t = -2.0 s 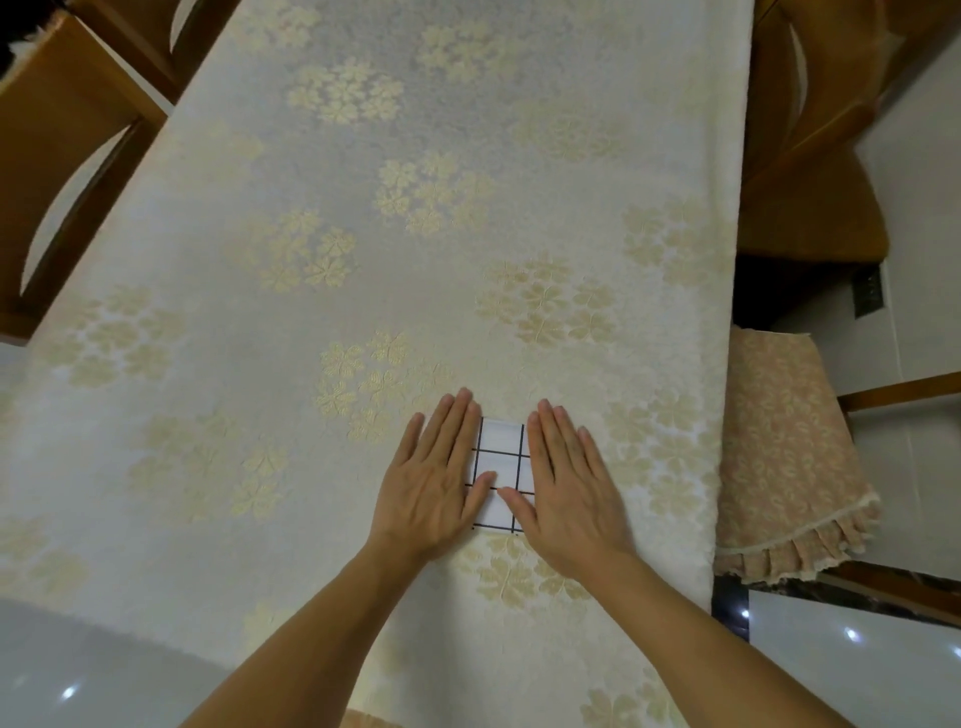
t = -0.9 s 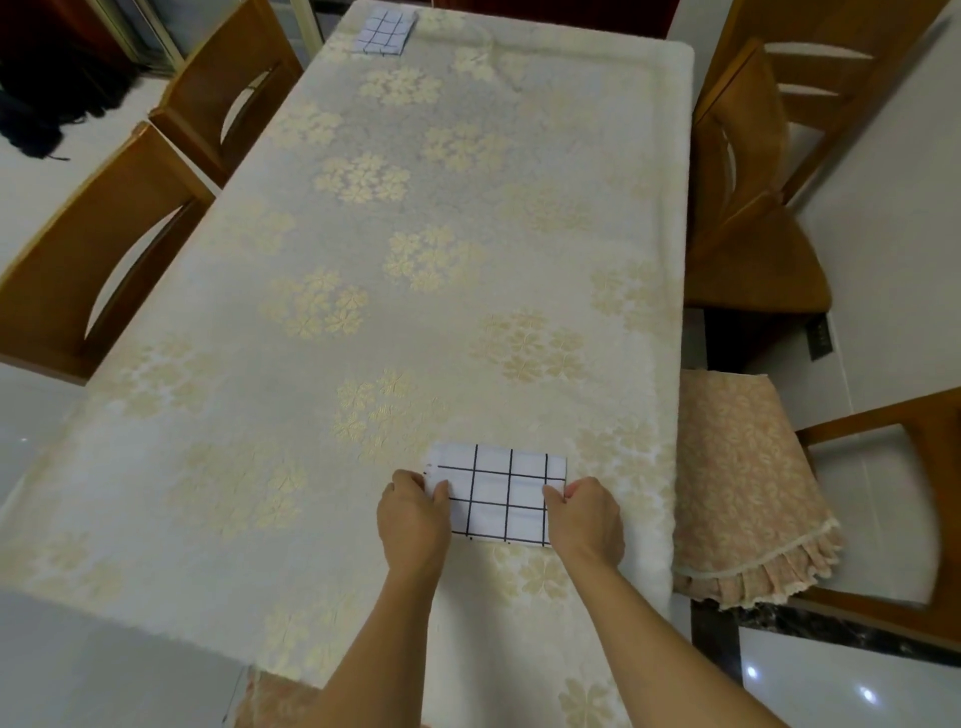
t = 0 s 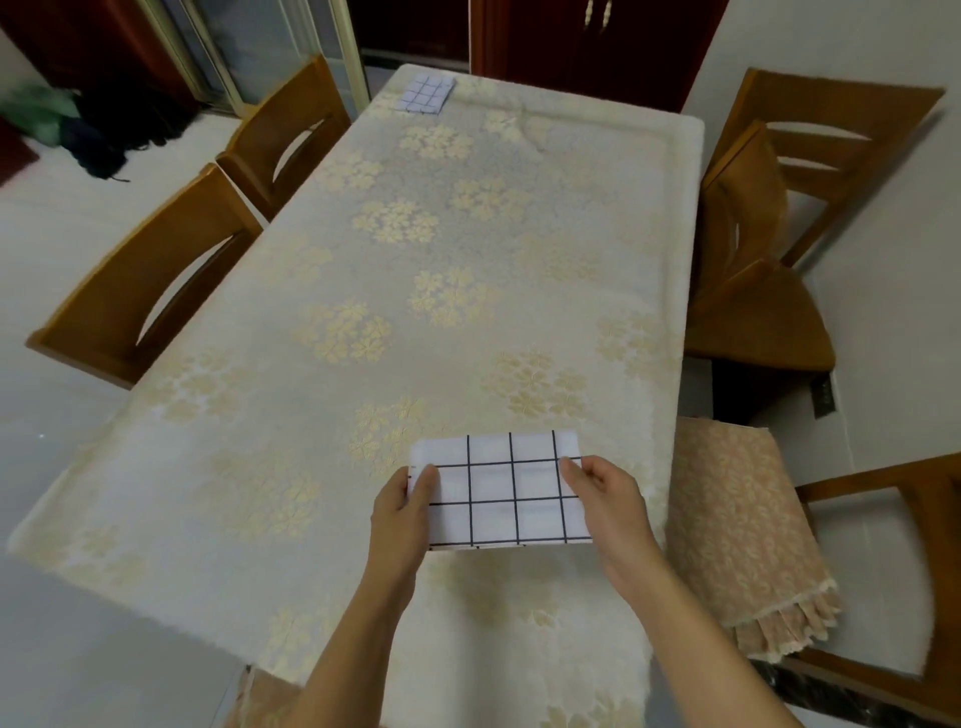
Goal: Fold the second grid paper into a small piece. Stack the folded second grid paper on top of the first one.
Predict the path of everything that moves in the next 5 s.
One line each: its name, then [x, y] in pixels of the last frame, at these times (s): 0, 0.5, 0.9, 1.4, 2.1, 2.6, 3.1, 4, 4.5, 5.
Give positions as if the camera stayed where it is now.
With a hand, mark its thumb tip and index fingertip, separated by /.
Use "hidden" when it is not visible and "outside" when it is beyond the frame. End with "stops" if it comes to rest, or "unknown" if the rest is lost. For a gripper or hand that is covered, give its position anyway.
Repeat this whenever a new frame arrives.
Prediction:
folded white grid paper: [499, 489] [562, 504] [606, 511] [564, 646] outside hidden hidden hidden hidden hidden
left hand: [428, 468]/[442, 474] [477, 476]/[484, 517] [510, 489]/[519, 532] [459, 714]/outside unknown
right hand: [565, 463]/[578, 498] [651, 461]/[638, 490] [689, 455]/[676, 486] [605, 521]/[613, 555] outside unknown

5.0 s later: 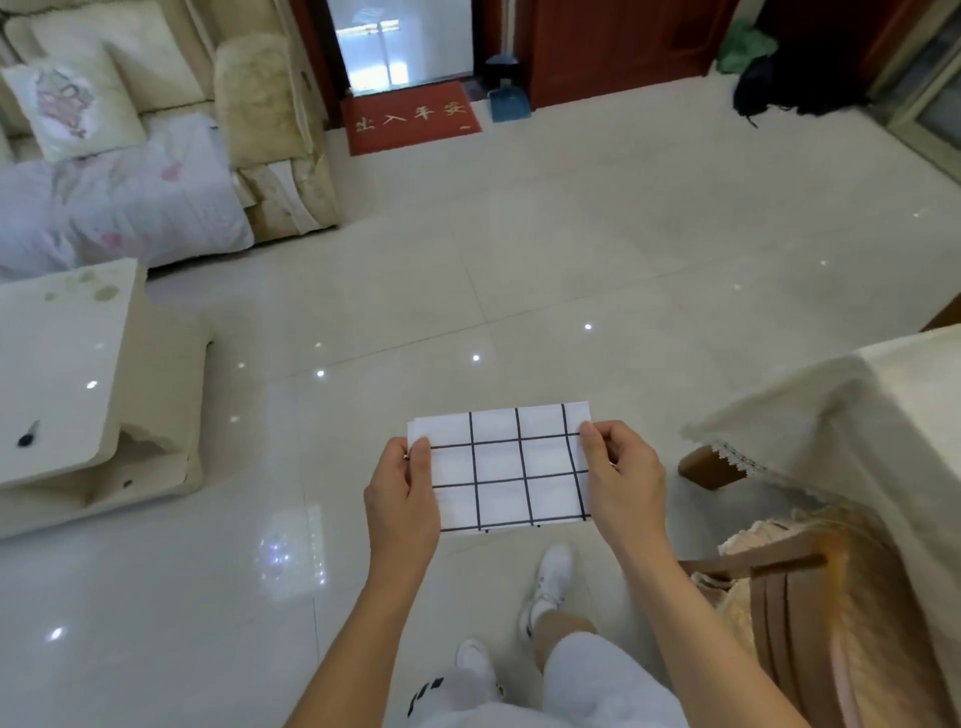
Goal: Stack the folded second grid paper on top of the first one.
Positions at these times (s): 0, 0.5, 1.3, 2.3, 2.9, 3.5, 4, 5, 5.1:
folded white grid paper: [502, 467] [612, 292] [758, 164] [893, 94] outside outside outside outside outside
left hand: [420, 440]/[425, 478] [550, 260]/[546, 293] [715, 126]/[709, 151] [866, 61]/[859, 75] outside outside outside outside outside
right hand: [589, 428]/[578, 449] [688, 273]/[677, 290] [833, 164]/[817, 176] outside/[943, 116] outside outside outside outside outside

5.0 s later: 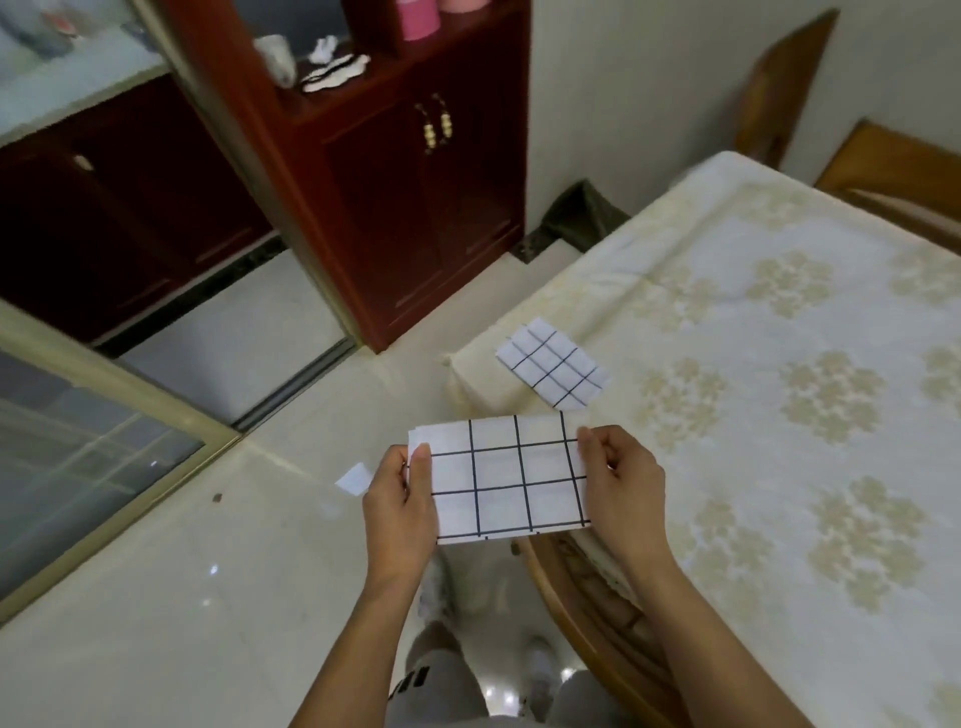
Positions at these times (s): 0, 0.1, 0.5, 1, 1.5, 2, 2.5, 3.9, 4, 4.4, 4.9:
folded white grid paper: [500, 476] [515, 445] [520, 362] [532, 338] [547, 346] [555, 353] [553, 352] [556, 363] stops
left hand: [421, 448]/[432, 474] [446, 412]/[456, 433] [477, 319]/[464, 342] [505, 294]/[481, 304] [517, 305]/[513, 314] [531, 317]/[522, 322] [524, 317]/[520, 306] [513, 368]/[531, 354] [514, 370]/[531, 355] [495, 385]/[517, 364] [492, 403]/[510, 373]
right hand: [589, 433]/[577, 457] [603, 413]/[592, 435] [601, 363]/[584, 381] [603, 356]/[589, 365] [613, 361]/[603, 372] [610, 374]/[604, 387] [615, 380]/[616, 387] [564, 423]/[577, 390] [564, 422]/[576, 392] [545, 411]/[566, 401] [523, 419]/[564, 413]

